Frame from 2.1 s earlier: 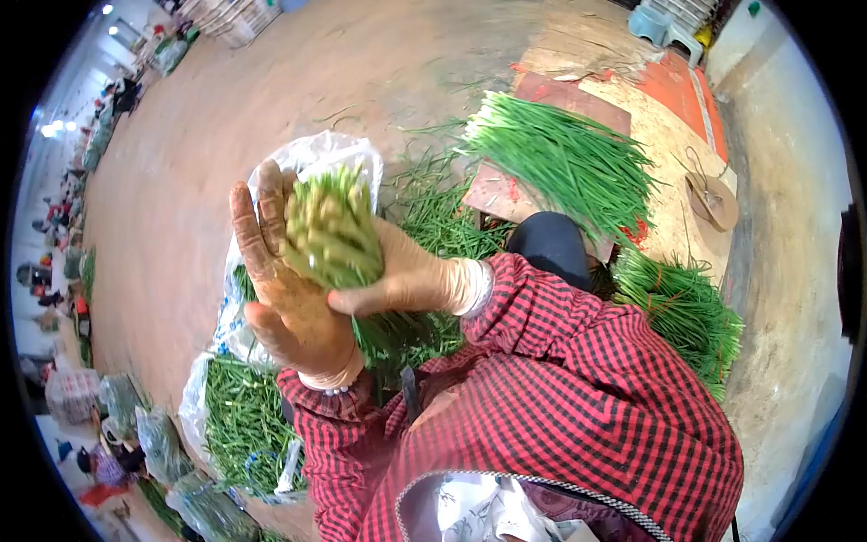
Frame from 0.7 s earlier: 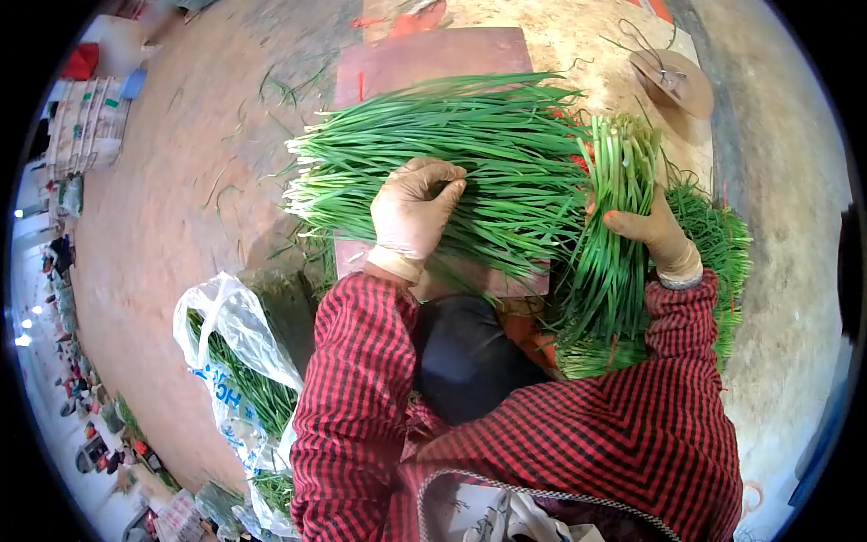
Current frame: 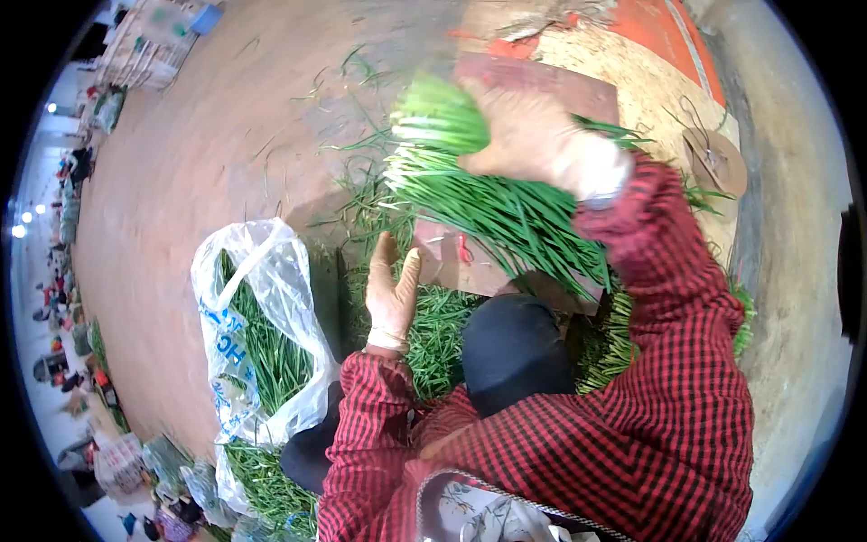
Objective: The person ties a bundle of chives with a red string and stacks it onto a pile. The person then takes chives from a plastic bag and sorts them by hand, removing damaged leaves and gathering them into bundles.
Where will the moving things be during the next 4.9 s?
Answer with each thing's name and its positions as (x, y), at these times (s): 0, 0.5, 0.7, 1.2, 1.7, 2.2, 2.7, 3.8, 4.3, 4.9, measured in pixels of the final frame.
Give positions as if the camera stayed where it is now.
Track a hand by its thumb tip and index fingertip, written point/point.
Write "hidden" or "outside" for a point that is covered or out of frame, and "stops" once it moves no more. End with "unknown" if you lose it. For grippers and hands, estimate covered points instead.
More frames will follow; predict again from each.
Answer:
large bundle of chives: (499, 206) (490, 191) (487, 184) (484, 177) (484, 177) (490, 181) (492, 232) (496, 237) (493, 232) (512, 181)
red string: (463, 249) (463, 249) (463, 249) (476, 89) (454, 246) (463, 212) (454, 233) (455, 221) (455, 212) (462, 194)
left hand: (413, 255)/(387, 237) (467, 235)/(433, 213) (481, 228)/(452, 209) (460, 249)/(450, 242) (446, 241)/(457, 227) (453, 219)/(459, 212) (447, 249)/(454, 247) (454, 233)/(448, 238) (453, 232)/(452, 232) (403, 248)/(361, 219)
right hand: (470, 160)/(477, 87) (433, 166)/(445, 100) (429, 167)/(446, 102) (484, 80)/(490, 80) (480, 102)/(489, 97) (461, 132)/(465, 126) (456, 225)/(441, 212) (467, 230)/(443, 208) (452, 213)/(450, 206) (473, 229)/(469, 224)

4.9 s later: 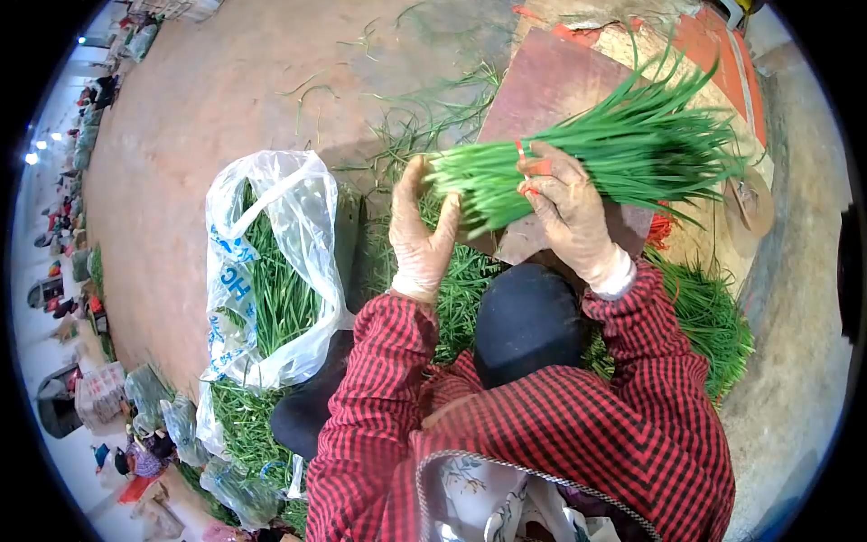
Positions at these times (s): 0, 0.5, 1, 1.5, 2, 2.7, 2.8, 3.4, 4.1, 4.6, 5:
large bundle of chives: (576, 156) (576, 169) (578, 174) (580, 175) (583, 172) (579, 164) (578, 164) (578, 165) (594, 157) (567, 121) (634, 127)
red string: (523, 157) (530, 160) (533, 167) (533, 166) (534, 165) (530, 156) (530, 155) (531, 154) (545, 164) (519, 145) (526, 158)
left hand: (451, 199)/(413, 160) (463, 191)/(463, 167) (435, 187)/(435, 181) (425, 152)/(422, 154) (458, 181)/(460, 171) (468, 197)/(465, 177) (468, 196)/(463, 177) (379, 195)/(375, 192) (524, 224)/(521, 143) (532, 192)/(508, 128) (568, 212)/(544, 94)
right hand: (530, 193)/(527, 187) (536, 205)/(535, 197) (539, 219)/(541, 210) (540, 217)/(545, 208) (541, 214)/(544, 206) (538, 195)/(539, 188) (539, 195)/(539, 187) (540, 197)/(542, 191) (545, 163)/(546, 157) (556, 217)/(550, 205) (522, 203)/(524, 161)

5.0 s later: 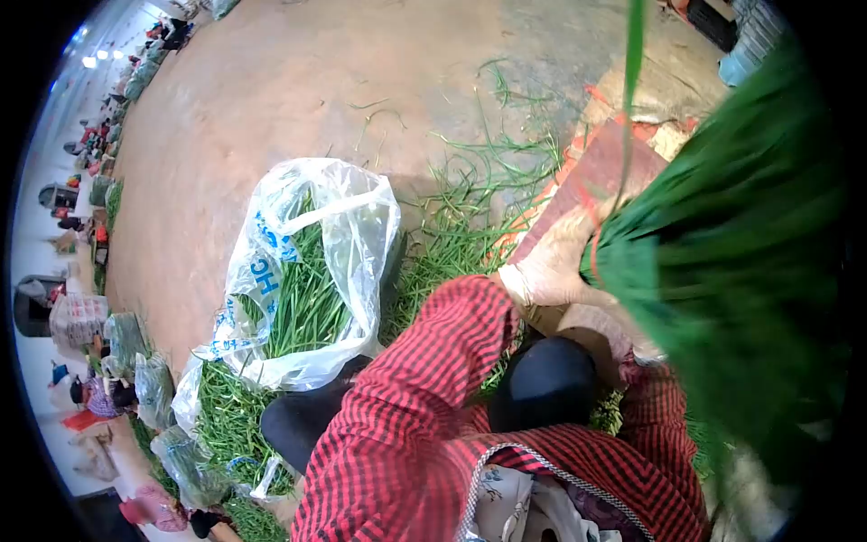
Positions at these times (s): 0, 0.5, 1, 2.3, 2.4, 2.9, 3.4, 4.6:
large bundle of chives: (684, 244) (630, 244) (648, 262) (743, 397) (734, 445) outside (586, 517) (590, 511)
red string: (595, 251) (572, 246) (577, 282) (702, 427) (706, 455) (586, 533) (566, 495) (563, 494)
left hand: (617, 303)/(623, 200) (561, 287)/(544, 214) (561, 315)/(569, 229) (684, 361)/(658, 359) (653, 358)/(644, 335) (454, 292)/(458, 287) (484, 331)/(486, 328) (409, 380)/(414, 392)
right hand: (578, 286)/(588, 250) (563, 309)/(553, 304) (595, 286)/(577, 310) (741, 422)/(738, 383) (734, 452)/(729, 429) (606, 532)/outside (583, 497)/(571, 504) (601, 537)/(606, 533)

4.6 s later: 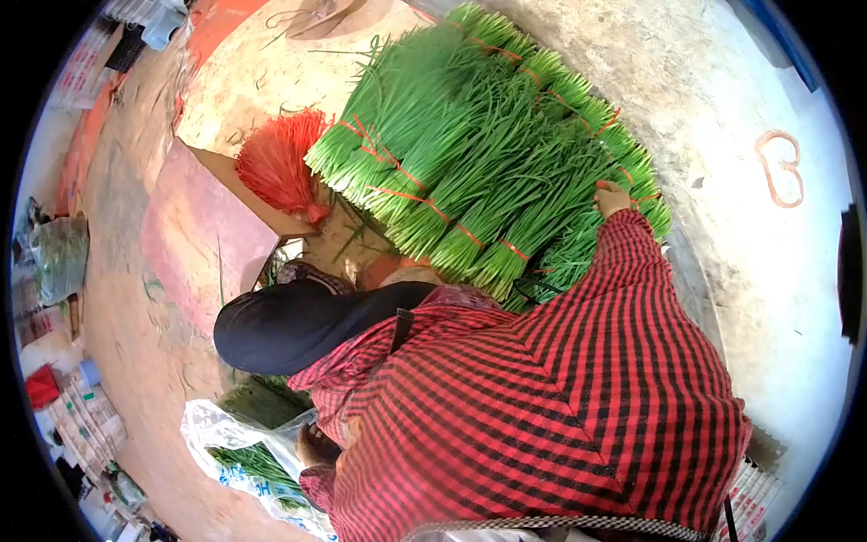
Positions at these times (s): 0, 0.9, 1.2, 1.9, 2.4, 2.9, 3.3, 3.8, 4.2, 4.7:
red string: hidden hidden hidden hidden (167, 155) (245, 262) (268, 248) (198, 257) (152, 264) (178, 309)
clear plastic bag of chives with blue print: (251, 461) (251, 461) (251, 461) (251, 461) (251, 461) (251, 461) (251, 461) (251, 461) (251, 461) (257, 482)
left hand: (301, 425)/(317, 420) (309, 421)/(312, 416) (318, 445)/(319, 440) (338, 425)/(342, 423) (330, 430)/(333, 425) (254, 284)/(249, 277) (279, 262)/(285, 260) (242, 250)/(252, 243) (184, 310)/(184, 307) (278, 488)/(279, 486)
right hand: (600, 192)/(600, 182) (375, 228)/(365, 217) (322, 204)/(321, 203) (294, 161)/(298, 163) (175, 157)/(176, 161) (269, 275)/(275, 276) (280, 252)/(277, 252) (327, 219)/(326, 216) (372, 234)/(376, 225) (257, 307)/(269, 295)

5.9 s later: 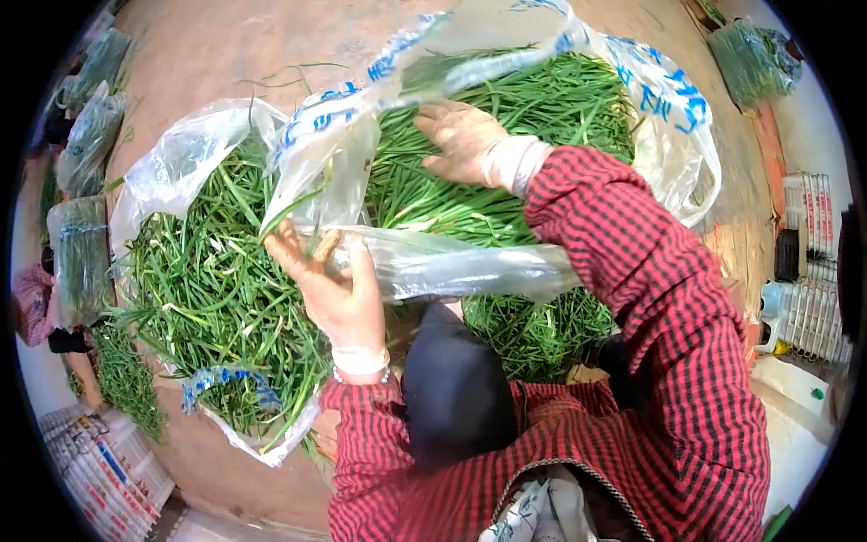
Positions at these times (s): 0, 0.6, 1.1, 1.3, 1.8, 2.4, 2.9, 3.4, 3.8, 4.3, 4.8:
clear plastic bag of chives with blue print: (494, 163) (475, 163) (484, 166) (490, 169) (487, 174) (511, 156) (531, 186) stops
handful of untrimmed chives: hidden hidden hidden hidden (457, 102) (431, 177) (548, 260) (657, 248) (788, 284) (734, 399) (647, 378)
left hand: (356, 246)/(267, 232) (348, 228)/(274, 206) (400, 212)/(405, 199) (409, 168)/(396, 155) (329, 123)/(328, 102) (352, 185)/(399, 150) (565, 315)/(543, 220) (514, 178)/(498, 122) (794, 429)/(818, 186) (750, 403)/(764, 388) (642, 367)/(646, 373)
right hand: (418, 154)/(411, 113) (422, 142)/(417, 107) (426, 146)/(421, 114) (394, 139)/(401, 115) (482, 118)/(455, 66) (429, 219)/(398, 123) (533, 298)/(558, 214) (669, 305)/(674, 234) (835, 342)/(836, 302) (673, 475)/(759, 378) (651, 392)/(642, 345)

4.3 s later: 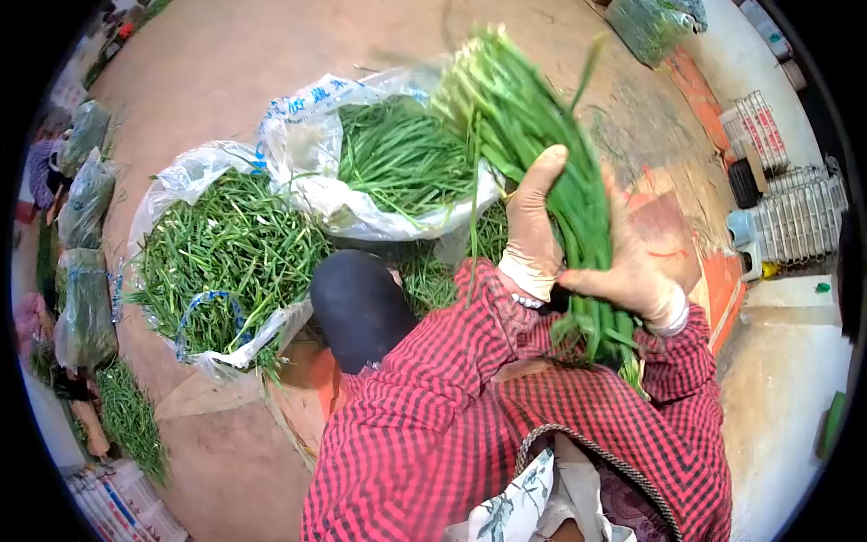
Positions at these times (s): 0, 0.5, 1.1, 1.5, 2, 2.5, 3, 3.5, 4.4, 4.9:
handful of untrimmed chives: (555, 169) (572, 277) (541, 254) (529, 243) (541, 229) (543, 291) (548, 276) (472, 338) (435, 327) (463, 340)
left hand: (557, 154)/(578, 146) (557, 264)/(574, 277) (597, 275)/(600, 274) (556, 283)/(567, 281) (519, 237)/(558, 273) (545, 281)/(555, 286) (508, 367)/(511, 335) (445, 432)/(447, 393) (439, 404)/(438, 373) (442, 425)/(437, 384)
right hand: (567, 281)/(603, 164) (575, 282)/(561, 256) (568, 266)/(567, 258) (584, 251)/(574, 232) (568, 257)/(574, 234) (564, 303)/(552, 297) (620, 209)/(601, 187) (601, 184)/(595, 188) (483, 305)/(482, 309) (606, 197)/(599, 192)

